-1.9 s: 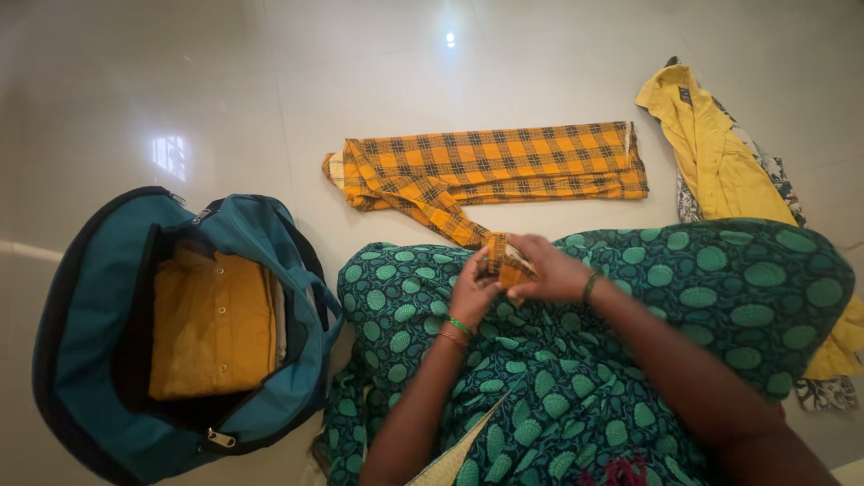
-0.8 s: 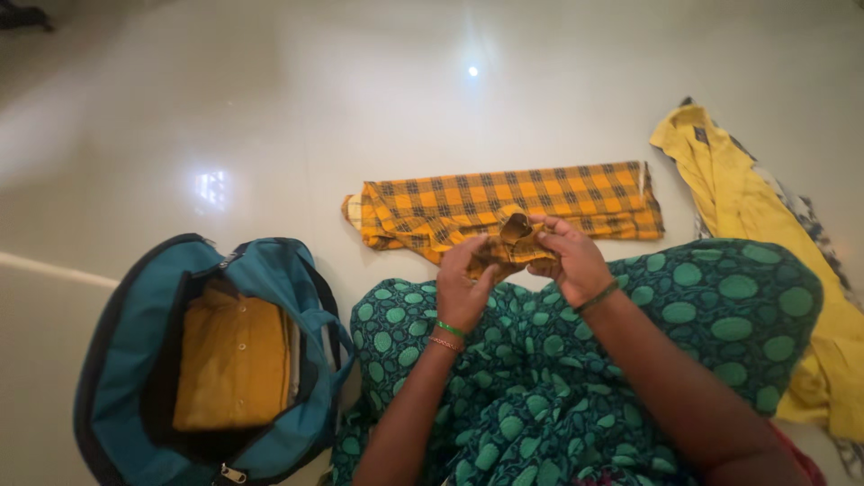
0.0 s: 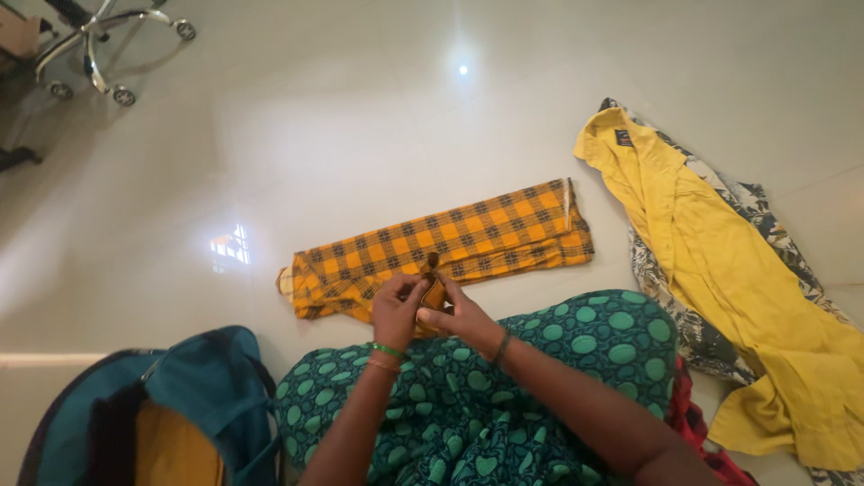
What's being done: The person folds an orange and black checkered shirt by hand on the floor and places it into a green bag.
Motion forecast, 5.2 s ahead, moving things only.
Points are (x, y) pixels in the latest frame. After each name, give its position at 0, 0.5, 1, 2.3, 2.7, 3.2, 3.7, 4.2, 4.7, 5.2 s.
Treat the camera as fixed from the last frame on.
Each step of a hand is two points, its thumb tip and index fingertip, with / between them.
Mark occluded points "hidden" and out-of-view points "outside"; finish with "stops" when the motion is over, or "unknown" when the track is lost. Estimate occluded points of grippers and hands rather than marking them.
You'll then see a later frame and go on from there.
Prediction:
orange and black checkered shirt: (439, 246) (439, 245) (443, 244) (450, 257) (421, 254) (429, 253) (430, 252) (437, 252) stops
left hand: (426, 283)/(421, 283) (423, 270)/(422, 271) (403, 271)/(404, 268) (373, 300)/(370, 287) (459, 305)/(451, 289) (465, 300)/(451, 276) (454, 284)/(445, 275) (455, 282)/(454, 270) (465, 277)/(463, 270) (475, 278)/(462, 249)
right hand: (425, 312)/(435, 275) (465, 286)/(453, 281) (437, 301)/(433, 284) (555, 248)/(559, 229) (502, 268)/(498, 259) (487, 279)/(484, 270) (484, 282)/(481, 271) (485, 280)/(490, 278) (488, 261)/(486, 260) (485, 269)/(483, 269)

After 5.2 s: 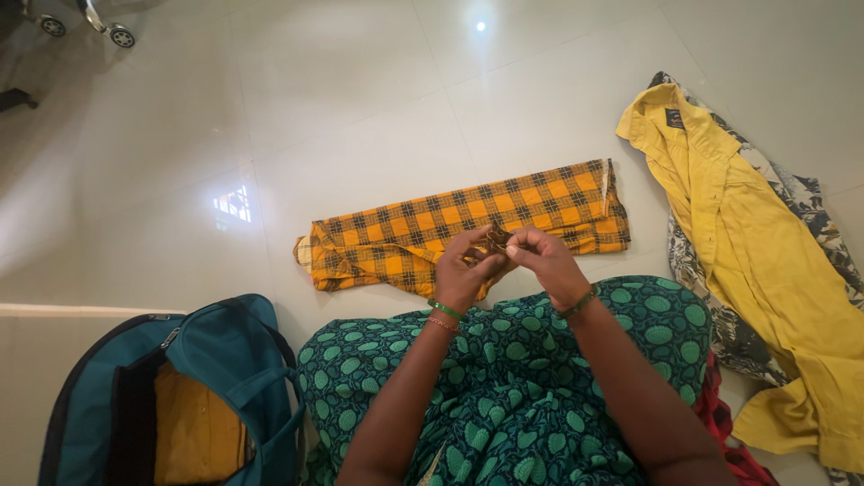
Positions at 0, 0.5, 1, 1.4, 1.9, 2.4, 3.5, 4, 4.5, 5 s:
orange and black checkered shirt: (466, 223) (457, 231) (443, 240) (443, 242) (434, 249) (426, 243) (427, 214) (445, 233) (449, 225) (453, 232)
left hand: (501, 259)/(489, 227) (511, 269)/(495, 224) (491, 271)/(495, 266) (477, 275)/(468, 266) (511, 230)/(509, 217) (349, 252)/(347, 243) (334, 255)/(342, 247) (346, 226)/(343, 216) (406, 244)/(391, 215) (411, 264)/(412, 259)
right hand: (512, 249)/(510, 250) (504, 267)/(507, 262) (510, 284)/(508, 274) (513, 275)/(516, 267) (514, 238)/(518, 215) (529, 185)/(537, 150) (547, 327)/(523, 308) (589, 192)/(582, 188) (590, 198)/(608, 191) (575, 187)/(582, 198)

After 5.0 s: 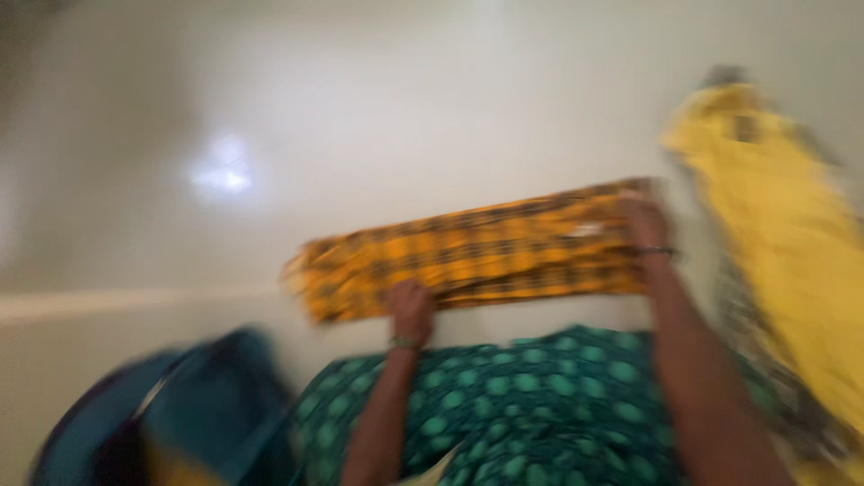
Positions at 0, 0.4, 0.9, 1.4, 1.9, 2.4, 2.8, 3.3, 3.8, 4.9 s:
orange and black checkered shirt: (475, 254) (480, 259) (486, 255) (488, 253) (465, 251) (449, 258) (449, 257) (460, 253) (474, 245) (489, 246)
left hand: (427, 300)/(428, 295) (419, 304)/(422, 297) (347, 235)/(332, 223) (359, 228)/(359, 230) (361, 225)/(361, 225) (356, 226)/(356, 227) (351, 225)/(345, 223) (360, 239)/(354, 230) (457, 289)/(447, 253) (431, 296)/(430, 290)
right hand: (624, 198)/(630, 209) (638, 198)/(647, 186) (639, 208)/(649, 191) (504, 268)/(498, 252) (417, 290)/(400, 282) (415, 295)/(407, 290) (418, 312)/(402, 306) (510, 236)/(510, 216) (646, 190)/(664, 183) (651, 197)/(659, 195)

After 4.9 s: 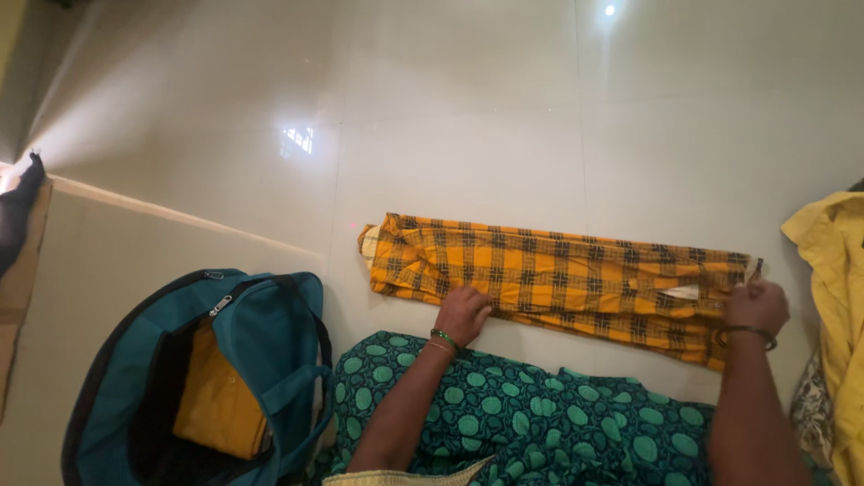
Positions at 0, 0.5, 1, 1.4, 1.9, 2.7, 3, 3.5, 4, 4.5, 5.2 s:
orange and black checkered shirt: (553, 279) (547, 284) (543, 285) (548, 286) (541, 279) (531, 268) (523, 272) (532, 276) (534, 279) (548, 281) (545, 286)
left hand: (485, 309)/(487, 303) (427, 241)/(421, 223) (429, 228)/(429, 221) (430, 227)/(424, 214) (407, 234)/(400, 232) (469, 240)/(473, 231) (469, 253)/(463, 227) (531, 273)/(527, 243) (546, 273)/(537, 237) (543, 258)/(540, 230) (464, 242)/(451, 214)
right hand: (737, 280)/(745, 281) (694, 262)/(694, 254) (700, 257)/(701, 257) (695, 254)/(697, 254) (464, 310)/(471, 275) (492, 279)/(493, 252) (564, 268)/(573, 241) (610, 262)/(629, 235) (674, 269)/(704, 246) (651, 272)/(681, 248) (650, 275)/(678, 251)

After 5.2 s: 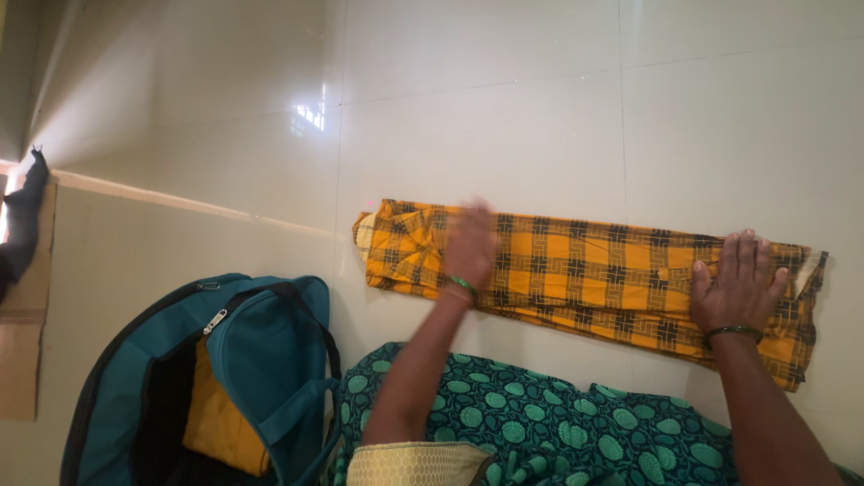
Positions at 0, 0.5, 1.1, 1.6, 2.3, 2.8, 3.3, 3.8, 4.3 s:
orange and black checkered shirt: (578, 277) (570, 270) (561, 263) stops
left hand: (486, 230)/(471, 199) (470, 243)/(463, 213) (466, 237)/(451, 207) (466, 236)/(451, 204) (467, 235)/(453, 202) (467, 234)/(454, 201) (467, 236)/(454, 203) (470, 233)/(456, 201) (640, 275)/(645, 238)
right hand: (701, 265)/(735, 236) (701, 264)/(738, 234) (627, 238)/(658, 210) (508, 236)/(528, 200) (610, 237)/(647, 208) (637, 249)/(680, 223) (688, 260)/(739, 238) (731, 269)/(770, 240) (709, 275)/(745, 240)

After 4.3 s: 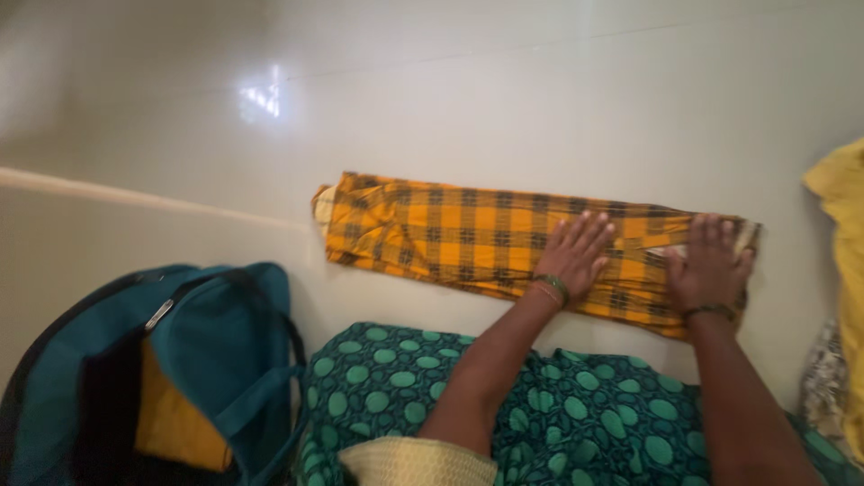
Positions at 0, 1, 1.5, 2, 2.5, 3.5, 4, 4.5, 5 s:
left hand: (606, 254)/(610, 217) (533, 228)/(535, 199) (500, 247)/(493, 216) (537, 284)/(536, 251) (532, 294)/(540, 264) (532, 299)/(537, 273) (531, 298)/(538, 273) (532, 299)/(538, 273) (539, 291)/(542, 265)
right hand: (668, 250)/(698, 215) (672, 255)/(701, 223) (676, 256)/(706, 223) (565, 246)/(562, 218) (538, 194)/(540, 165) (544, 236)/(543, 203) (565, 234)/(571, 201) (604, 244)/(621, 213) (636, 244)/(663, 215)

